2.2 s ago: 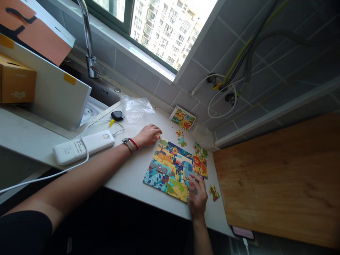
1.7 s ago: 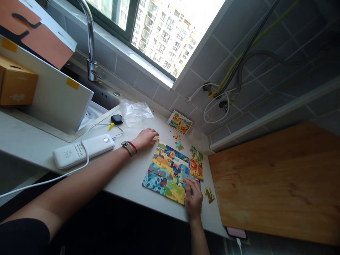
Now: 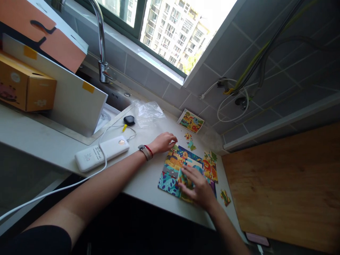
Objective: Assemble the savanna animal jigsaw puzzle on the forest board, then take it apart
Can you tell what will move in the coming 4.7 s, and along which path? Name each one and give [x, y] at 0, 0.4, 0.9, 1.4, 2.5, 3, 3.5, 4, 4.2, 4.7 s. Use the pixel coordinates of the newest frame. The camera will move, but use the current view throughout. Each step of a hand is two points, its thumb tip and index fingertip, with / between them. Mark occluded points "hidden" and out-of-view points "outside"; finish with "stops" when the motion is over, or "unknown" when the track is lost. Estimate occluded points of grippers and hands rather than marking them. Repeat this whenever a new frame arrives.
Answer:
corner puzzle piece with red leaves: [182, 178] [166, 185] [166, 183] [168, 183] [164, 184] stops
left hand: [174, 142]/[176, 143] [173, 144]/[176, 144] [168, 173]/[180, 157] [168, 174]/[179, 157] [167, 141]/[170, 137] [163, 139]/[166, 134] [170, 141]/[172, 139] [204, 174]/[211, 162] [206, 177]/[216, 160] [204, 179]/[210, 164]
right hand: [182, 180]/[181, 166] [164, 189]/[166, 172] [165, 187]/[167, 178] [170, 186]/[174, 176] [192, 185]/[188, 181] [211, 183]/[206, 180] [220, 175]/[215, 173] [219, 177]/[214, 175] [224, 178]/[221, 173] [213, 178]/[211, 170]

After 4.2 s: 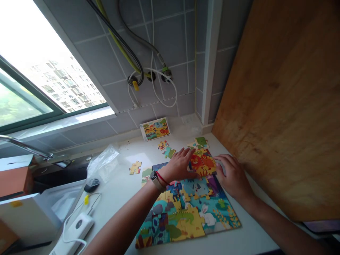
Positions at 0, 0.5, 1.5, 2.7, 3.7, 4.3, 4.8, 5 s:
green tree puzzle piece: [201, 142] [201, 142] [201, 142] [201, 142] [200, 141] [201, 141] [182, 147] [184, 151]
left hand: [199, 179]/[197, 149] [198, 184]/[197, 157] [194, 178]/[196, 161] [194, 177]/[197, 167] [163, 149]/[167, 146] [163, 149]/[167, 144] [172, 149]/[174, 154] [177, 148]/[180, 150]
right hand: [218, 164]/[211, 159] [209, 171]/[201, 163] [210, 171]/[202, 164] [206, 173]/[200, 163] [198, 146]/[200, 140] [194, 144]/[198, 138] [177, 156]/[180, 142] [184, 149]/[186, 144]

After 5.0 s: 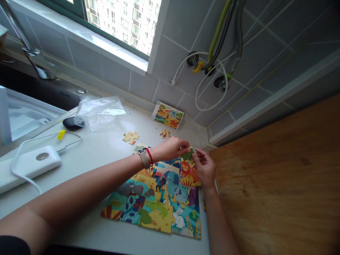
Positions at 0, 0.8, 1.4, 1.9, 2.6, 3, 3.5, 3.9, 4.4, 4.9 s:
orange lion puzzle section: [190, 174] [193, 176] [209, 188] [210, 187] [212, 185] stops
green tree puzzle piece: [187, 154] [196, 154] [198, 154] [191, 164] [191, 169] stops
left hand: [189, 149]/[187, 152] [190, 197]/[195, 179] [207, 211]/[209, 189] [213, 217]/[211, 193] [183, 182]/[186, 176] [180, 169]/[183, 166] [164, 169]/[171, 163] [158, 169]/[165, 163] [158, 171]/[166, 164] [159, 157]/[168, 155]
right hand: [193, 154]/[193, 150] [199, 155]/[201, 152] [202, 154]/[204, 149] [195, 161]/[195, 158] [193, 166]/[193, 165] [193, 165]/[193, 164] [178, 189]/[181, 182] [175, 183]/[179, 173] stops

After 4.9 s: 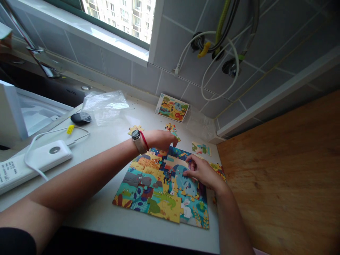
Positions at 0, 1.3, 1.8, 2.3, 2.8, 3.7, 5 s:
giraffe puzzle piece: [171, 127] [169, 129] [165, 128] [164, 129] [174, 138] [165, 156] [165, 165]
blue elephant puzzle section: [185, 181] [191, 182] [192, 184] [192, 181] [196, 178] hidden hidden
left hand: [165, 150]/[174, 148] [167, 133]/[166, 131] [164, 135]/[164, 123] [162, 130]/[159, 126] [171, 135]/[166, 137] [164, 154]/[157, 159] [157, 168]/[161, 163]
right hand: [183, 175]/[187, 165] [190, 176]/[193, 167] [191, 178]/[194, 168] [192, 172]/[194, 164] [186, 167]/[185, 155] [167, 169]/[166, 159] [169, 173]/[164, 169]

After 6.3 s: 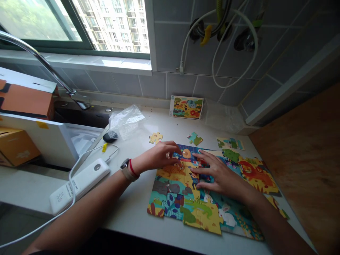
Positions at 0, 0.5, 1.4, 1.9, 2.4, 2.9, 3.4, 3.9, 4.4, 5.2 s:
left hand: [180, 162]/[182, 156] [157, 166]/[167, 143] [162, 146]/[167, 143] [162, 146]/[167, 145] [161, 145]/[166, 143] [157, 142]/[158, 131] [159, 143]/[159, 130] [157, 141]/[158, 132] [152, 140]/[157, 133] [152, 139]/[155, 132]
right hand: [197, 186]/[190, 172] [197, 185]/[190, 171] [197, 182]/[192, 169] [197, 183]/[192, 169] [202, 170]/[197, 159] [231, 144]/[223, 153] [238, 140]/[228, 150] [227, 143]/[221, 153] [223, 145]/[218, 154] [221, 147]/[216, 156]

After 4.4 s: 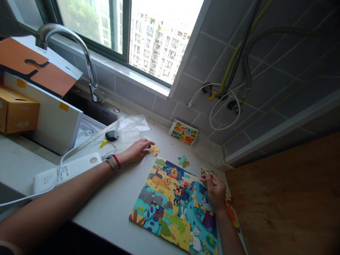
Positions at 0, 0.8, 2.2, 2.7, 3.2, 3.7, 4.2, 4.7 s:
teal and green puzzle piece: [184, 161] [184, 161] [184, 161] [183, 160] [185, 159] [163, 222] [154, 220] [162, 218]
left hand: [149, 150]/[154, 146] [149, 150]/[154, 144] [150, 150]/[152, 142] [155, 152]/[160, 143] [157, 160]/[160, 157] [159, 185]/[164, 180] [156, 195]/[166, 181] [154, 201]/[167, 182]
right hand: [206, 173]/[200, 180] [204, 174]/[199, 181] [189, 171]/[191, 165] [180, 162]/[183, 157] [182, 156]/[186, 156] [154, 217]/[158, 212] [150, 221]/[155, 209] [156, 220]/[160, 210]

